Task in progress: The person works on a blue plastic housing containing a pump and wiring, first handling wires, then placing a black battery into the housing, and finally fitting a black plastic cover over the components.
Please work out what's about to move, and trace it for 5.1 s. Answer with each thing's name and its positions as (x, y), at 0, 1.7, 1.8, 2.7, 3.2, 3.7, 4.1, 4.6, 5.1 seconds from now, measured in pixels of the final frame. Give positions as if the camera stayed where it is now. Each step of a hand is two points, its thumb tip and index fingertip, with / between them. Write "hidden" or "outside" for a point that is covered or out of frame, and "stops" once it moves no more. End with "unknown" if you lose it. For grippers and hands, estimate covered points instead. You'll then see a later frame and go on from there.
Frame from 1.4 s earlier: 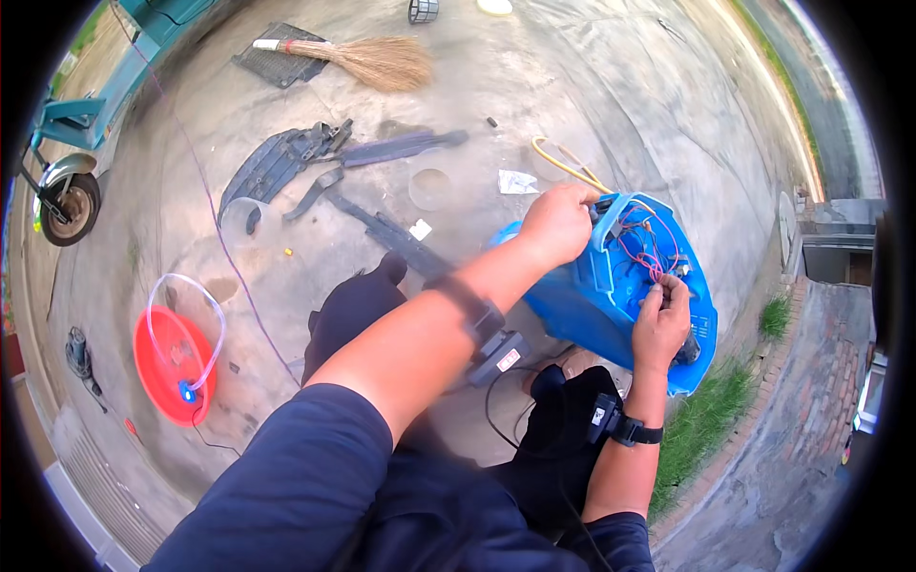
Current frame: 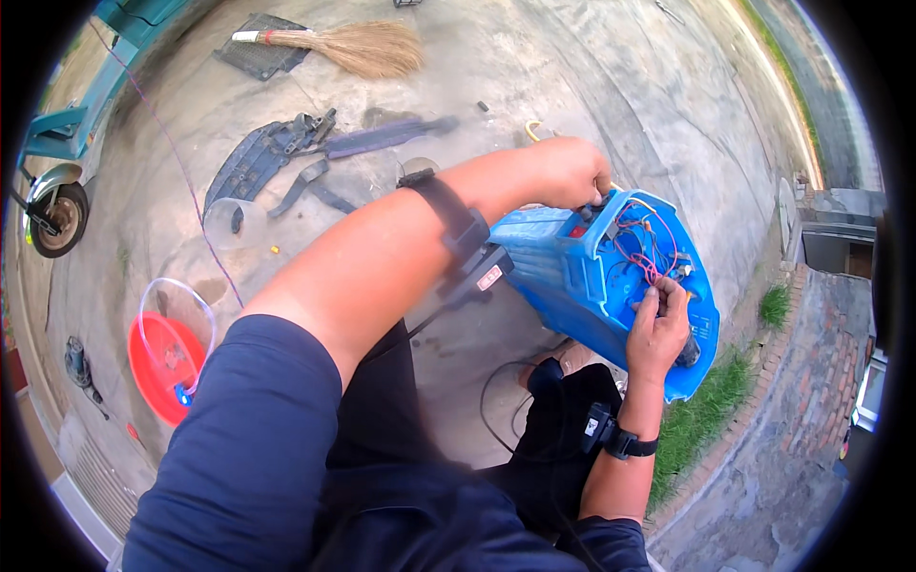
blue plastic sprayer housing: (618, 286) (601, 277) (602, 277) (604, 277) (608, 277) (607, 278) (619, 282) (637, 287) (634, 285)
bundle of pink, yellow and black wires: (647, 253) (661, 267) (661, 267) (662, 266) (666, 264) (659, 263) (629, 235) (631, 231) (635, 239)
left hand: (595, 206)/(599, 200) (600, 200)/(606, 196) (600, 198)/(605, 196) (603, 209)/(605, 208) (609, 206)/(610, 201) (609, 207)/(595, 197) (615, 153)/(595, 141) (606, 217)/(617, 188) (586, 218)/(604, 197)
right hand: (653, 288)/(656, 282) (662, 300)/(665, 294) (661, 299)/(664, 294) (662, 299)/(664, 292) (665, 296)/(667, 289) (659, 296)/(661, 288) (641, 278)/(644, 269) (635, 277)/(639, 270) (644, 279)/(646, 272)

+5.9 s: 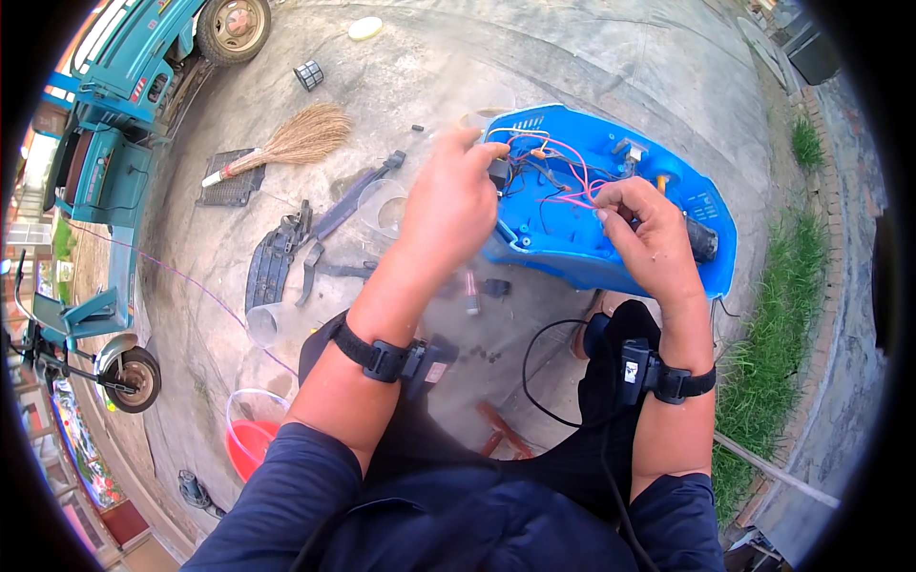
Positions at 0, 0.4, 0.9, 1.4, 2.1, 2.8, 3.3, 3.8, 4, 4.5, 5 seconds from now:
left hand: (482, 177)/(502, 148) (480, 176)/(502, 131) (476, 177)/(499, 138) (476, 175)/(498, 133) (479, 174)/(494, 130) (477, 177)/(491, 132) (478, 172)/(489, 130) (477, 175)/(487, 132) (478, 174)/(486, 130) (476, 168)/(479, 126) (478, 167)/(479, 125)
right hand: (607, 215)/(603, 205) (611, 221)/(600, 219) (613, 218)/(602, 217) (615, 209)/(607, 193) (622, 194)/(617, 183) (621, 192)/(615, 181) (620, 190)/(613, 180) (618, 189)/(611, 180) stops

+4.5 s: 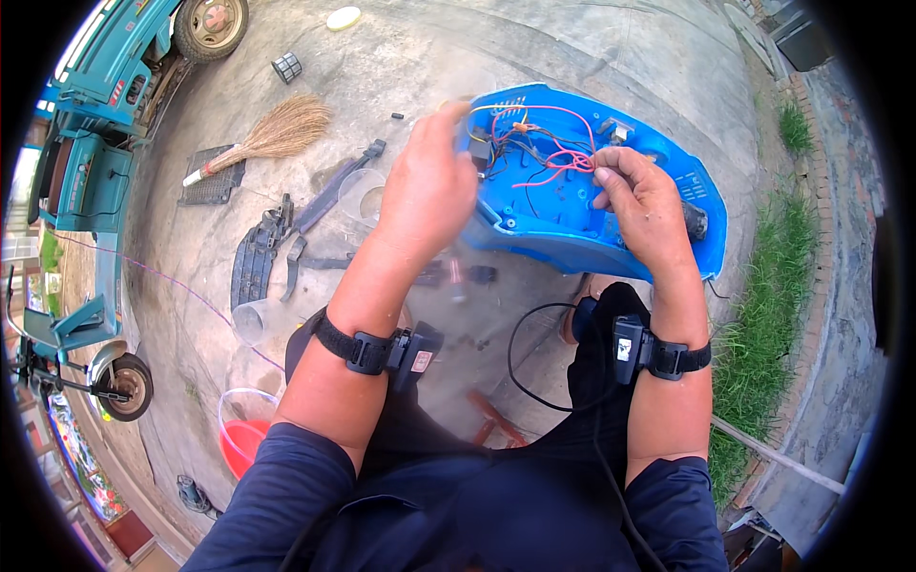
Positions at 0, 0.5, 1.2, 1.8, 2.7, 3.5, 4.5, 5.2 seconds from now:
right hand: (600, 173)/(592, 164) (596, 174)/(590, 162) (556, 198)/(567, 194) (556, 197)/(571, 195) (568, 185)/(573, 179) (582, 179)/(582, 175) (587, 176)/(587, 173) (576, 177)/(575, 176)

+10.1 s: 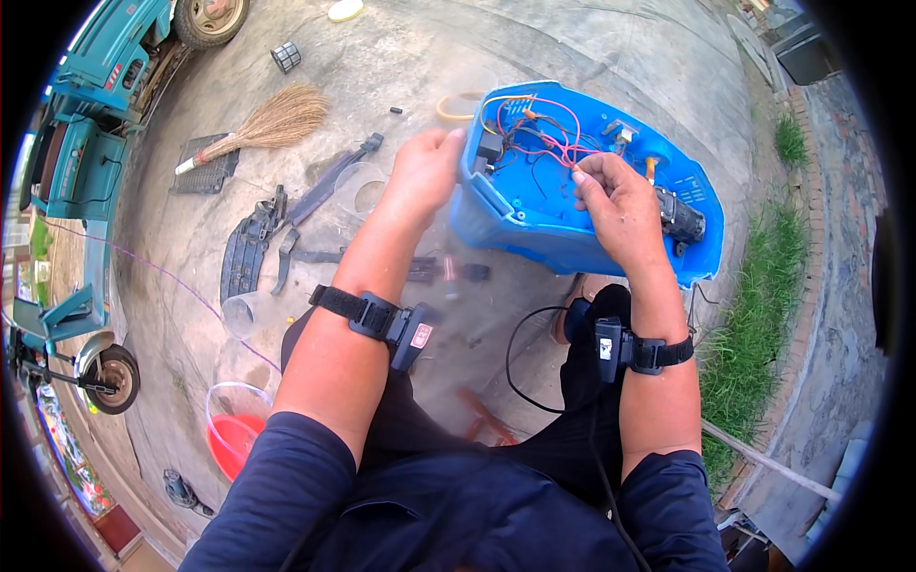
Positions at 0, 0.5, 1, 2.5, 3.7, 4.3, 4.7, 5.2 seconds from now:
bundle of pink, yellow and black wires: (548, 139) (548, 139) (544, 138) (565, 163) (531, 139) (537, 148) (545, 148) (553, 149)
right hand: (577, 178)/(577, 175) (577, 181)/(579, 180) (564, 177)/(575, 153) (623, 185)/(610, 183) (557, 135)/(548, 118) (566, 155)/(564, 145) (587, 154)/(582, 147) (602, 138)/(590, 130)

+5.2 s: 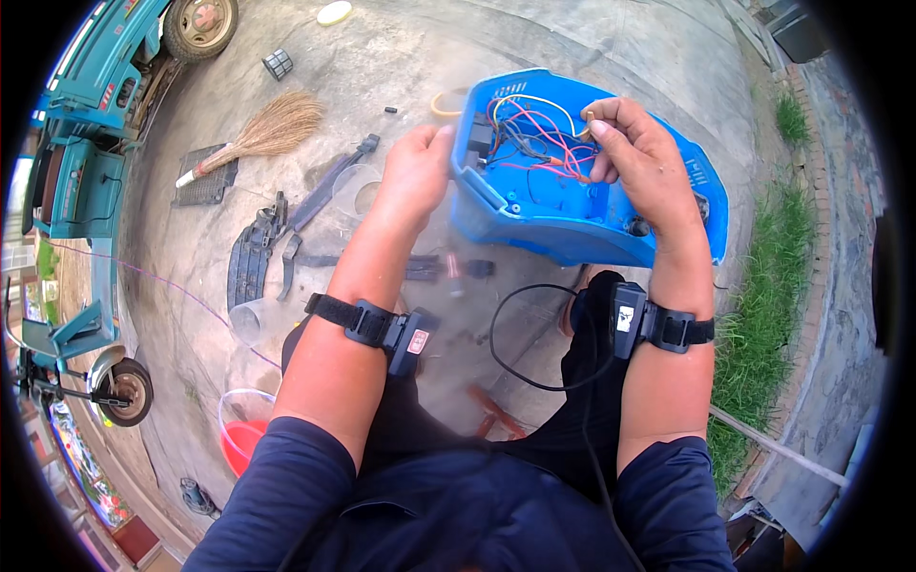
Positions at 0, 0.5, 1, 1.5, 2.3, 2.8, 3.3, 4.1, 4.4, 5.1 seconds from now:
left hand: (448, 128)/(461, 142) (448, 128)/(460, 142) (446, 129)/(459, 141) (447, 129)/(461, 143) (446, 128)/(461, 141) (447, 128)/(461, 142) (447, 129)/(460, 142) (432, 104)/(440, 104) (519, 155)/(523, 123) (506, 147)/(520, 101)
right hand: (593, 125)/(582, 117) (593, 122)/(577, 114) (590, 121)/(577, 115) (580, 121)/(568, 109) (580, 124)/(567, 116) (585, 119)/(570, 107) (628, 106)/(614, 102) (584, 180)/(582, 165) (590, 178)/(587, 163) (595, 167)/(592, 154)

